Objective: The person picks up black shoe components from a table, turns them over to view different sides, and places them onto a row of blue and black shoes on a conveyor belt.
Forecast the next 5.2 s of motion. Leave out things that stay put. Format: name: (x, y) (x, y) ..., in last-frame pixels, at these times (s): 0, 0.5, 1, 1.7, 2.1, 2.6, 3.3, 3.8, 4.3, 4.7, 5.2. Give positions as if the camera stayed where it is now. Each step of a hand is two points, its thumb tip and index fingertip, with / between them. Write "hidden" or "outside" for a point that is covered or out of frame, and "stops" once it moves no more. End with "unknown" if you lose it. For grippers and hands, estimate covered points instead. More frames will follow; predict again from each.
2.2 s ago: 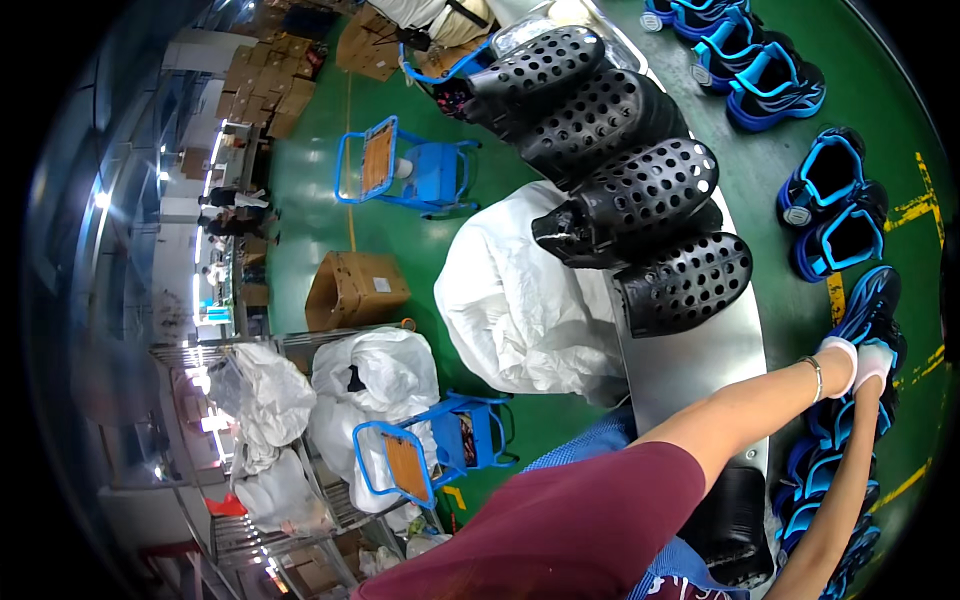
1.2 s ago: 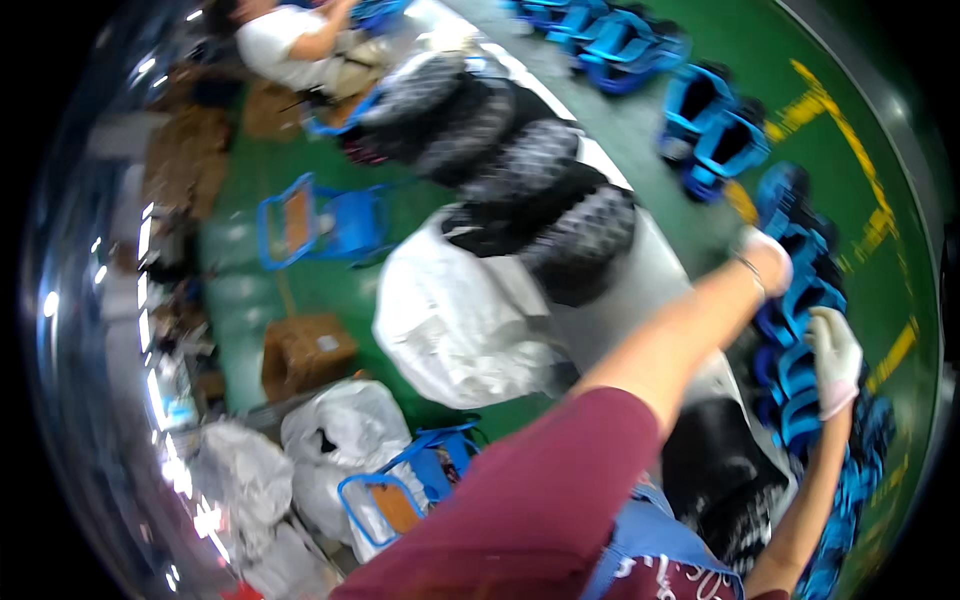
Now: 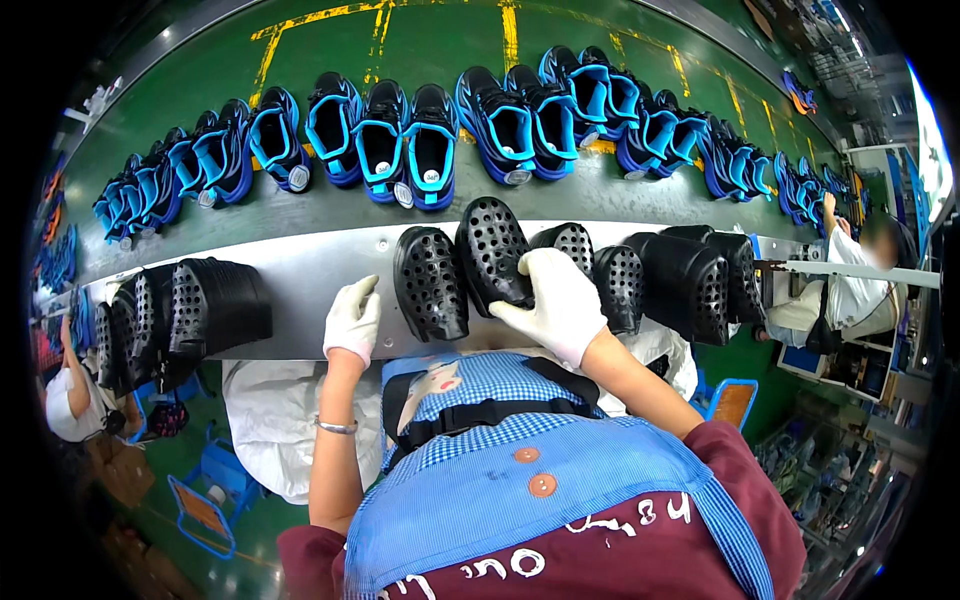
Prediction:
black perforated shoe insert: (494, 255) (420, 272) (325, 192) hidden hidden hidden hidden hidden hidden hidden hidden
black perforated shoe insert: (432, 282) (432, 282) (432, 282) (432, 282) (432, 282) (432, 282) (432, 282) (432, 282) (432, 282) (490, 273) (464, 289)
blue and black sneaker: (334, 129) (334, 129) (334, 129) (327, 106) (332, 112) (327, 119) (319, 111) (320, 121) stops
blue and black sneaker: (382, 141) (382, 141) (382, 141) (382, 141) (382, 141) (382, 141) (382, 141) (403, 124) (415, 128) stops
blue and black sneaker: (430, 145) (430, 145) (430, 145) (430, 145) (430, 145) (430, 145) (430, 145) (463, 143) (478, 127) stops
left hand: (373, 295)/(372, 279) (394, 273)/(447, 229) (324, 192)/(337, 181) (353, 161)/(349, 155) (354, 170)/(358, 166) (352, 178)/(354, 174) (343, 163)/(329, 144) (427, 177)/(427, 163) (403, 192)/(398, 163) (407, 284)/(399, 259) (400, 251)/(460, 231)
right hand: (502, 307)/(526, 270) (464, 344)/(472, 276) (359, 219)/(389, 198) (331, 128)/(337, 128) (323, 141)/(336, 142) (317, 131)/(320, 131) (351, 102)/(365, 108) (503, 185)/(498, 176) (524, 289)/(529, 251) (517, 333)/(517, 280) (526, 355)/(509, 281)

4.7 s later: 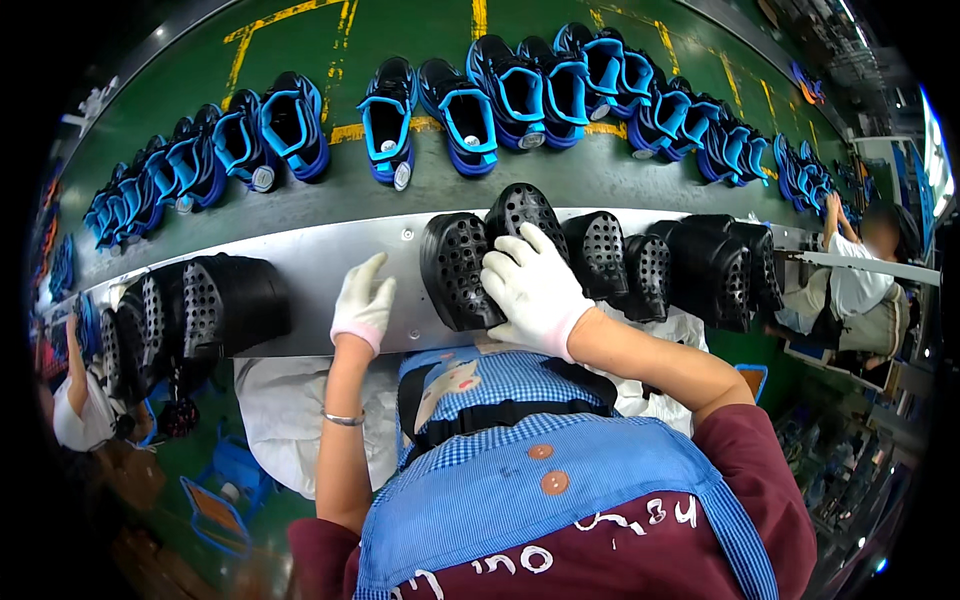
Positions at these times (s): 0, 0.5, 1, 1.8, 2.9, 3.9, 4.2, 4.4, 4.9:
black perforated shoe insert: (465, 270) (428, 296) (368, 226) (410, 114) (539, 263) (546, 268) (566, 271) stops
black perforated shoe insert: (600, 255) (600, 255) (600, 255) (600, 255) (600, 255) (629, 252) (663, 252) (636, 236) (419, 198)
left hand: (388, 281)/(379, 255) (366, 262)/(428, 233) (337, 202)/(341, 192) (381, 79)/(377, 84) (406, 141)/(379, 132) (489, 278)/(456, 232) (470, 263)/(438, 223) (545, 214)/(532, 183) (377, 158)/(399, 157)
right hand: (496, 328)/(493, 276) (495, 361)/(473, 288) (397, 256)/(423, 233) (418, 105)/(456, 117) (558, 315)/(592, 299) (644, 291)/(654, 258) (678, 298)/(691, 260) (676, 307)/(685, 240) (457, 219)/(479, 206)

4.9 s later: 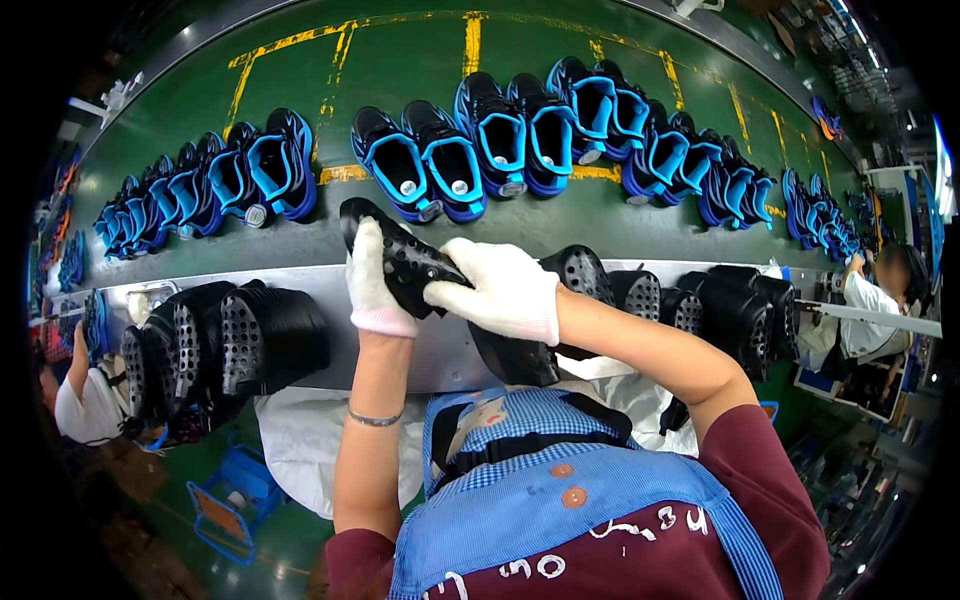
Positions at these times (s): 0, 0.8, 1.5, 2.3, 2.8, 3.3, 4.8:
black perforated shoe insert: (682, 315) hidden hidden (691, 322) (711, 323) (701, 300) (455, 166)
blue and black sneaker: (393, 163) (379, 151) (383, 146) (331, 159) stops
blue and black sneaker: (446, 160) (446, 160) (446, 160) (446, 160) (446, 160) (446, 160) (413, 144)
left hand: (362, 225)/(386, 219) (431, 212)/(419, 214) (416, 214)/(411, 211) (402, 295)/(392, 268) (478, 315)/(469, 297) (540, 293)/(501, 252) (449, 205)/(444, 189)
right hand: (432, 294)/(460, 274) (394, 166)/(389, 155) (379, 153)/(378, 143) (689, 365)/(710, 335) (688, 359)/(711, 331) (704, 344)/(725, 295) (466, 160)/(499, 152)

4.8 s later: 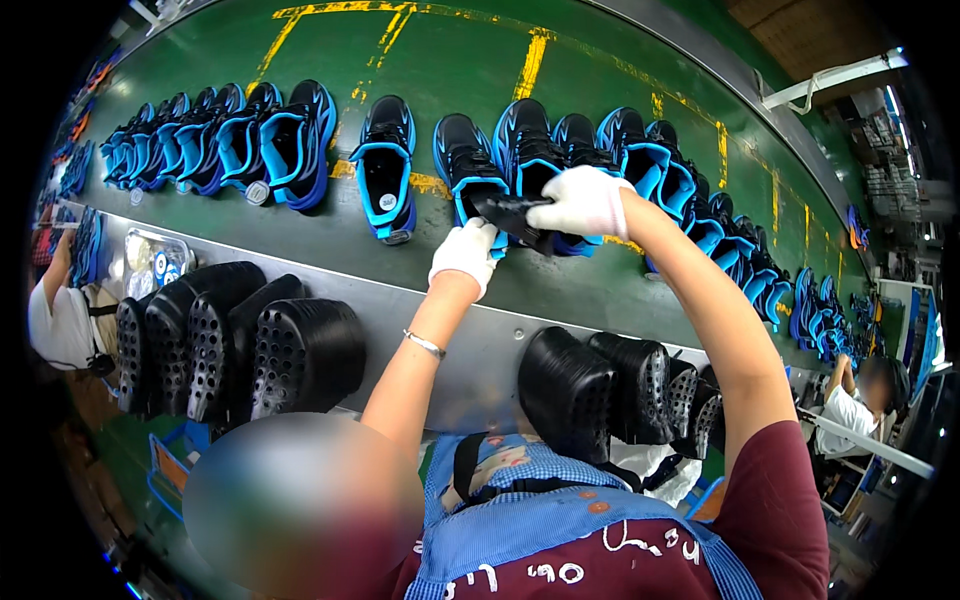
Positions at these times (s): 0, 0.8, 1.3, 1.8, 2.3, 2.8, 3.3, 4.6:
black perforated shoe insert: (593, 417) (593, 417) (593, 417) (593, 417) (593, 417) (593, 417) (623, 413) (619, 261)
blue and black sneaker: (470, 172) (462, 166) (456, 156) (438, 165) stops
blue and black sneaker: (528, 144) (528, 144) (528, 144) (551, 177) (592, 209) (605, 224) (600, 235) (576, 207)
blue and black sneaker: (579, 150) (579, 150) (579, 150) (603, 198) (632, 217) (610, 212) stops
blue and black sneaker: (633, 154) (633, 154) (638, 162) (639, 207) (672, 242) stops
blue and black sneaker: (670, 169) (670, 169) (670, 169) (681, 204) (704, 247) stops
left hand: (492, 249)/(491, 230) (494, 250)/(486, 239) (486, 226)/(494, 182) (605, 250)/(582, 229) (645, 249)/(609, 231) (600, 290)/(603, 253) (545, 368)/(540, 342) (584, 212)/(585, 182)
right hand: (533, 220)/(562, 216) (479, 204)/(474, 202) (636, 205)/(640, 203) (646, 260)/(657, 252) (706, 327)/(709, 310) (641, 474)/(662, 438) (616, 460)/(633, 432) (632, 263)/(647, 263)

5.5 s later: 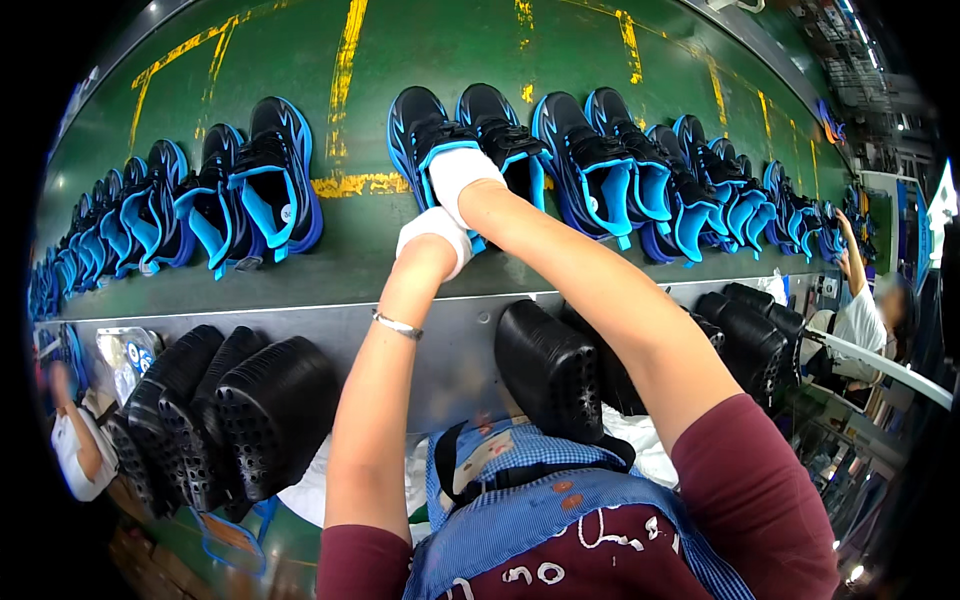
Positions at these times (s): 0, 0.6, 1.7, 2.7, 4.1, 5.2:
black perforated shoe insert: hidden hidden (686, 388) (540, 259) hidden hidden
black perforated shoe insert: (570, 390) (570, 390) (570, 390) (570, 390) (570, 390) (667, 424)
blue and black sneaker: (429, 150) (435, 151) (402, 178) stops
blue and black sneaker: (501, 142) (501, 142) (501, 142) (501, 142) (494, 166) (471, 175)
left hand: (465, 240)/(454, 231) (473, 229)/(461, 219) (547, 388)/(528, 345) (535, 260)/(530, 247) (497, 232)/(482, 205) (642, 411)/(653, 366)
right hand: (441, 173)/(436, 164) (446, 160)/(447, 151) (685, 440)/(706, 387) (588, 306)/(591, 284) (566, 221)/(561, 206) (697, 463)/(707, 419)

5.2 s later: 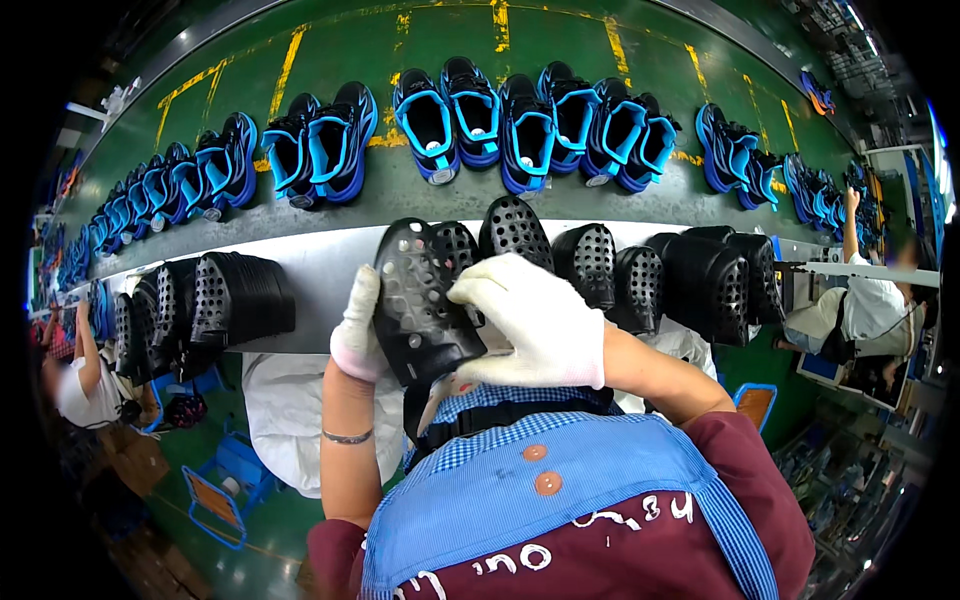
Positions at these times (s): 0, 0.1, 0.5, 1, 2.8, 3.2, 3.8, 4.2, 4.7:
black perforated shoe insert: (422, 301) (416, 287) (405, 218) (432, 119) hidden hidden hidden hidden hidden
blue and black sneaker: (426, 126) (426, 126) (426, 126) (421, 118) (404, 128) (401, 123) (397, 120) (410, 120) (410, 129)
left hand: (364, 264)/(422, 247) (367, 252)/(419, 233) (373, 180)/(377, 170) (441, 176)/(438, 150) (422, 178)/(415, 153) (405, 172)/(398, 159) (421, 180)/(405, 160) (420, 179)/(410, 162) (427, 183)/(413, 158)
right hand: (473, 366)/(465, 296) (462, 351)/(455, 277) (418, 239)/(436, 231) (446, 123)/(459, 126) (683, 268)/(682, 260) (447, 175)/(445, 172) (401, 161)/(394, 146) (446, 130)/(450, 131) (560, 333)/(533, 289)

